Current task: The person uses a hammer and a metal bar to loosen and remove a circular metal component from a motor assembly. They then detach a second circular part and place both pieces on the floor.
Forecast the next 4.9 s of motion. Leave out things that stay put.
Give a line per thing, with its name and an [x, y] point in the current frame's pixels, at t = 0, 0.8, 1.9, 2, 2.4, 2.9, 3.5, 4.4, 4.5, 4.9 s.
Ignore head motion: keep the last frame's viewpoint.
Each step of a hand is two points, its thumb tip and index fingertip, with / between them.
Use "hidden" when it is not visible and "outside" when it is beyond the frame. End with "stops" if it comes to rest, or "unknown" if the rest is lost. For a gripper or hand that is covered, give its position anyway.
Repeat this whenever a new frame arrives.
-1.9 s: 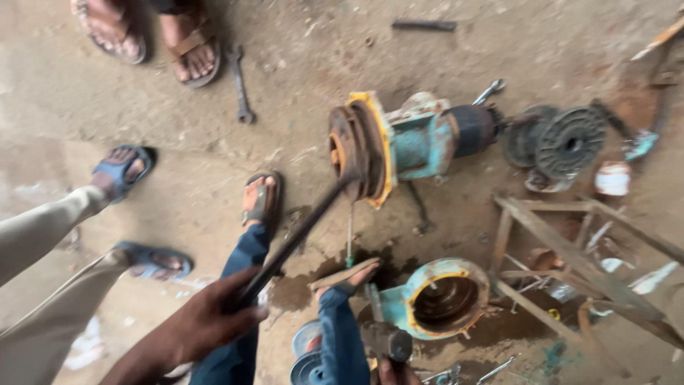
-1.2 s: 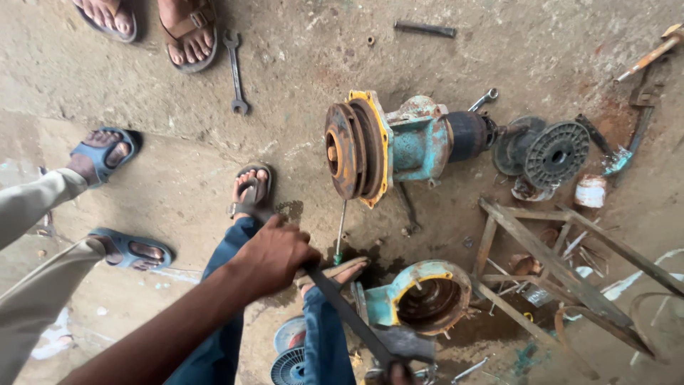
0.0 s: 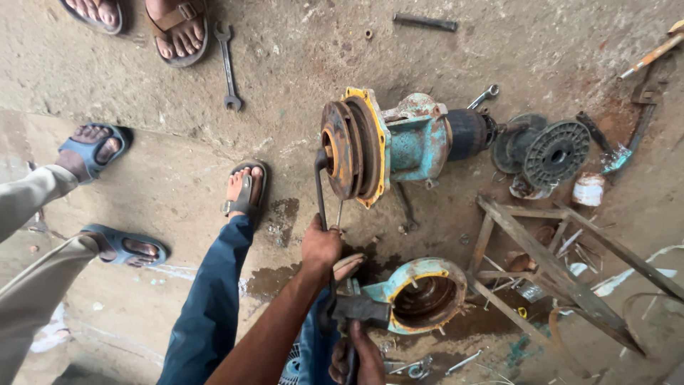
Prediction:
long dark ring spanner: [324, 230] [340, 218] [315, 229] [313, 228] [304, 217] [301, 211] [301, 216] [316, 215] stops
small sledge hammer: [357, 319] [373, 301] [398, 313] [402, 321] [404, 321] [381, 297] [321, 268] [328, 282] [362, 295] [318, 269]
left hand: [336, 224]/[330, 218] [356, 215]/[333, 202] [326, 235]/[313, 219] [321, 238]/[310, 224] [311, 233]/[299, 213] [315, 224]/[305, 213] [310, 196]/[301, 179] [325, 199]/[318, 188] stops
right hand: [360, 324]/[344, 326] [375, 309]/[356, 304] [392, 329]/[386, 340] [394, 331]/[389, 348] [393, 338]/[398, 328] [374, 306]/[374, 306] [290, 293]/[291, 301] [293, 283]/[287, 295] [319, 300]/[310, 318] [281, 277]/[276, 288]

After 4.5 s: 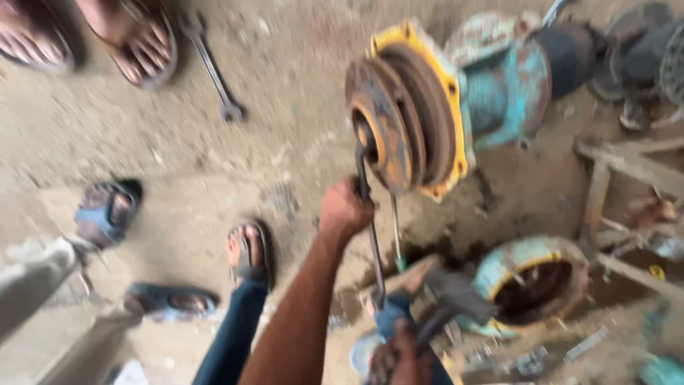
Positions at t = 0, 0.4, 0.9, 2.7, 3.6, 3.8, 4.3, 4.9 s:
long dark ring spanner: [371, 227] [370, 224] [362, 217] [395, 224] [402, 255] [391, 256] [317, 286] [313, 293]
small sledge hammer: [449, 305] [388, 285] [365, 281] [476, 295] [477, 289] [452, 288] [487, 202] hidden
left hand: [377, 203]/[365, 190] [374, 202]/[360, 191] [368, 196]/[356, 184] [401, 253]/[417, 252] [412, 266]/[430, 286] [403, 277]/[414, 294] [342, 316]/[340, 335] [324, 328]/[320, 343]
right hand: [398, 321]/[393, 343] [347, 304]/[345, 318] [327, 293]/[326, 311] [446, 332]/[454, 349] [464, 304]/[467, 327] [443, 308]/[446, 323] [469, 200]/[468, 216] [384, 221]/[388, 224]

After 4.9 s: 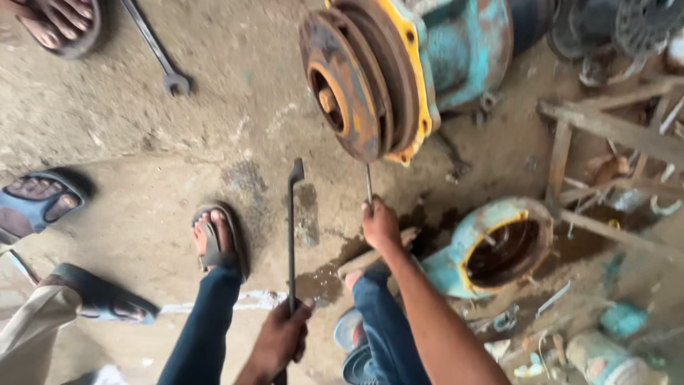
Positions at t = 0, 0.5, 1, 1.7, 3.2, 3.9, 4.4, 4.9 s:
long dark ring spanner: [292, 276] [254, 274] [293, 267] [315, 264] [316, 264] [312, 264] [326, 224] [346, 183]
long green-handled screwdriver: [370, 195] [371, 214] [410, 191] [630, 60] outside stops
rusty round pump impeller: [342, 88] [342, 88] [342, 88] [342, 88] [368, 101] [342, 88] stops
left hand: [305, 309]/[302, 324] [280, 298]/[279, 316] [313, 290]/[315, 304] [339, 285]/[334, 271] [347, 304]/[345, 311] [341, 300]/[340, 300] [350, 308]/[323, 276] [318, 175]/[293, 139]
right hand: [358, 197]/[363, 199] [366, 235]/[369, 231] [505, 328]/[517, 307] [631, 101]/[604, 42] [399, 173]/[413, 167] [396, 141]/[411, 123] [318, 229]/[317, 229] [336, 188]/[340, 198]

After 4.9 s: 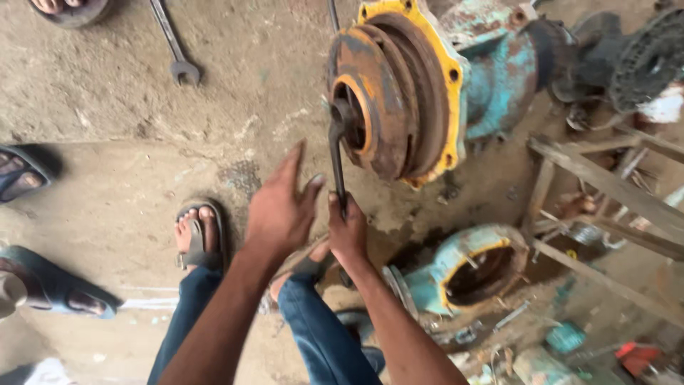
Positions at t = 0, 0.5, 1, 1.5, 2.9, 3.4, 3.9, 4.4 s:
long dark ring spanner: [340, 192] [337, 179] [349, 195] [366, 220] [373, 263] [334, 151] outside [295, 55]
left hand: [319, 185]/[297, 145] [349, 168]/[325, 106] [364, 160]/[330, 107] [356, 146]/[342, 120] [310, 175]/[304, 163] [529, 110]/outside outside outside
right hand: [331, 197]/[332, 206] [315, 191]/[325, 177] [339, 204]/[338, 201] [368, 210]/[360, 235] [424, 311]/[402, 312] [446, 141]/[387, 105] [297, 185]/[249, 199] [334, 299]/[288, 307]

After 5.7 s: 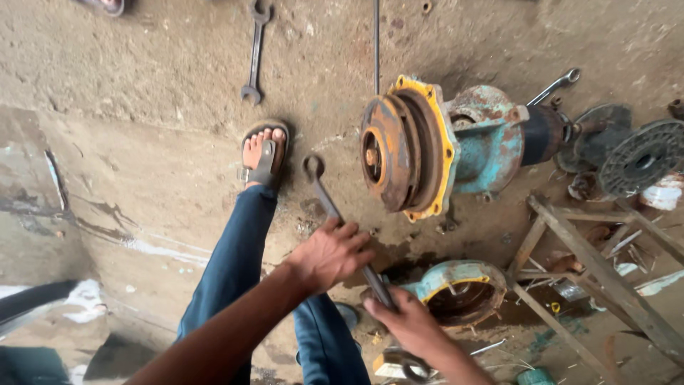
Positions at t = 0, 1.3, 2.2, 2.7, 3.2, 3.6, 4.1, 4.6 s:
long dark ring spanner: [358, 257] [352, 237] [339, 46] [321, 62] [301, 186] [328, 224] [347, 231] [364, 260]
left hand: [347, 260]/[363, 249] [349, 184]/[358, 139] [349, 65]/[314, 71] [340, 87]/[332, 78] [273, 166]/[283, 153] [299, 183]/[302, 148] [350, 181]/[346, 137] [343, 225]/[358, 177]
right hand: [370, 301]/[370, 301] [334, 274]/[344, 275] [377, 224]/[313, 200] [325, 277]/[279, 264] [373, 211]/[308, 207] [321, 269]/[321, 273] [336, 263]/[341, 256] [374, 305]/[346, 284]

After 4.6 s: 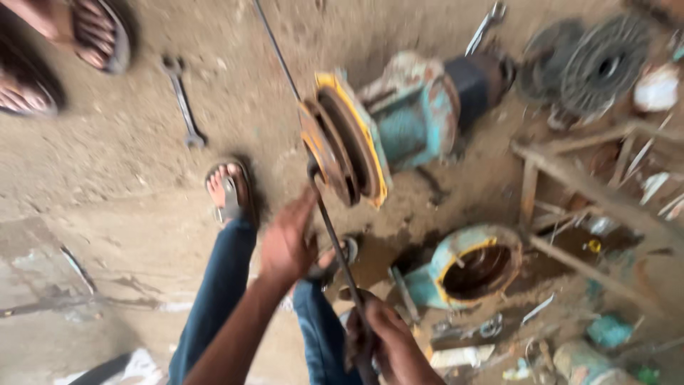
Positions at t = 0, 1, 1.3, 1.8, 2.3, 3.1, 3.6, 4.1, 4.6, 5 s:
long dark ring spanner: [342, 262] [272, 94] [226, 110] [318, 238] [348, 231] [271, 82] [268, 94] [275, 216] [335, 232] [339, 228]
left hand: [321, 233]/[317, 184] [291, 82]/[288, 110] [249, 119]/[245, 141] [321, 244]/[331, 215] [330, 194]/[314, 153] [301, 127]/[283, 129] [303, 138]/[298, 136] [251, 227]/[261, 206] [304, 186]/[285, 159] [326, 192]/[311, 158]
right hand: [359, 304]/[333, 290] [311, 257]/[290, 255] [336, 231]/[307, 234] [338, 279]/[342, 278] [355, 254]/[365, 253] [350, 198]/[309, 183] [332, 252]/[314, 254] [358, 207]/[308, 224] [332, 247]/[333, 255] [330, 237]/[331, 244]

